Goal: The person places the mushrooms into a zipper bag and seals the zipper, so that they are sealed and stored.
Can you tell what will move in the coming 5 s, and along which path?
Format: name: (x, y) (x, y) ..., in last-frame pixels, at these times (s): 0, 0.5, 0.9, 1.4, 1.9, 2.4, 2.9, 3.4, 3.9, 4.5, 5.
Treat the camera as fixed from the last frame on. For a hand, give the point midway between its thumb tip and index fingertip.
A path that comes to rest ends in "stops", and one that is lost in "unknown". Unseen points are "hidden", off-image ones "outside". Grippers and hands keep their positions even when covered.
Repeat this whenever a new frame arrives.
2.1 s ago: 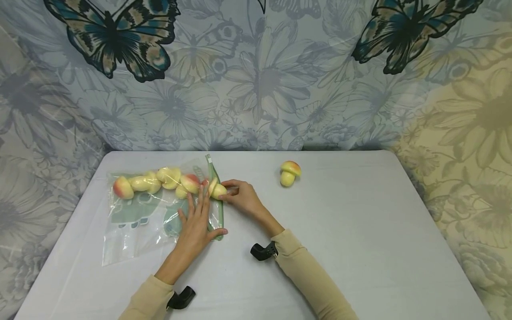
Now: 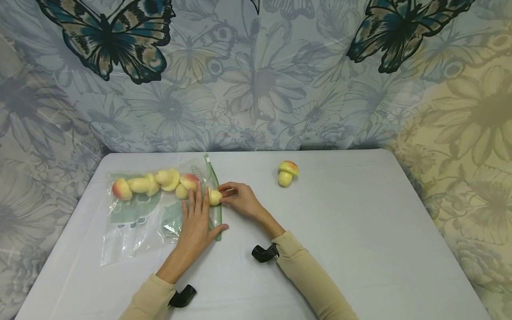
yellow mushroom with red-tinted cap: (287, 173) (287, 173) (287, 173) (287, 173) (286, 173) (282, 178) (271, 185) (264, 183) (248, 185) (234, 188) (230, 187)
right hand: (225, 195) (228, 195) (246, 180) (280, 159) (290, 166) (289, 177) (280, 185) (273, 183) (257, 185) (245, 188) (240, 189)

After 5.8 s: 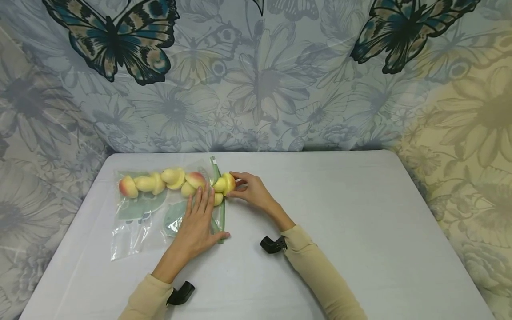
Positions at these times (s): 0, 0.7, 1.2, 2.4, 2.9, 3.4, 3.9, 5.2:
clear zipper bag with green seal: (168, 210) (170, 209) hidden (174, 208) (176, 210) (178, 210) stops
yellow mushroom with red-tinted cap: (225, 184) (220, 184) (219, 184) stops
right hand: (234, 184) (235, 183) (235, 179) (232, 178) (233, 178) (237, 179) (244, 175) (232, 172)

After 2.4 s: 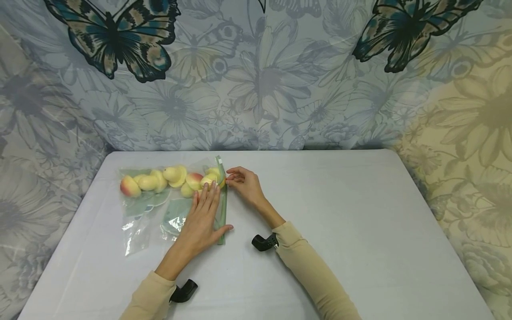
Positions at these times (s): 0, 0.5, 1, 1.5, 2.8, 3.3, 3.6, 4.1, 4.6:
right hand: (233, 177) (234, 177) (238, 177) (245, 174) (232, 170) stops

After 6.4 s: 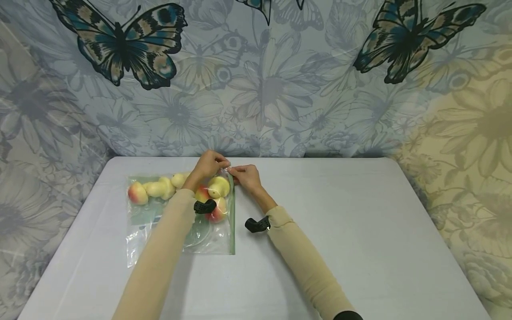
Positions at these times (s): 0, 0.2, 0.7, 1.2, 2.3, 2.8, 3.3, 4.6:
clear zipper bag with green seal: (181, 214) (181, 214) (181, 213) (181, 213) (181, 212) (182, 211) (185, 211) (193, 210)
right hand: (235, 170) (235, 172) (234, 178) (235, 182) (237, 196) (240, 205) (243, 210) (257, 237)

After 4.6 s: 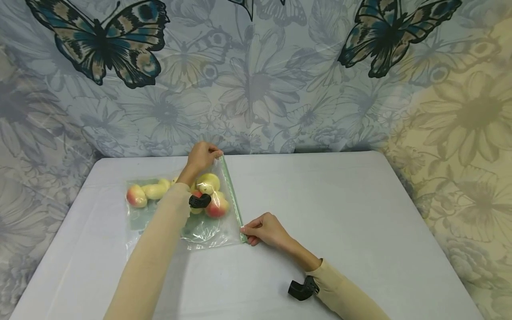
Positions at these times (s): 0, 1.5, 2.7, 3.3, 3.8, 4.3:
clear zipper bag with green seal: (182, 209) (196, 210) (234, 215) (246, 212) (252, 211) (253, 212)
yellow mushroom with red-tinted cap: (218, 204) (230, 207) (266, 209) (277, 211) (280, 212) (281, 214)
yellow mushroom with red-tinted cap: (208, 184) (223, 186) (255, 188) (267, 189) (274, 188) (275, 190)
left hand: (228, 153) (248, 157) (187, 179) (198, 170) (213, 162) (204, 177)
right hand: (248, 234) (251, 200) (289, 200) (301, 200) (306, 206) (308, 210)

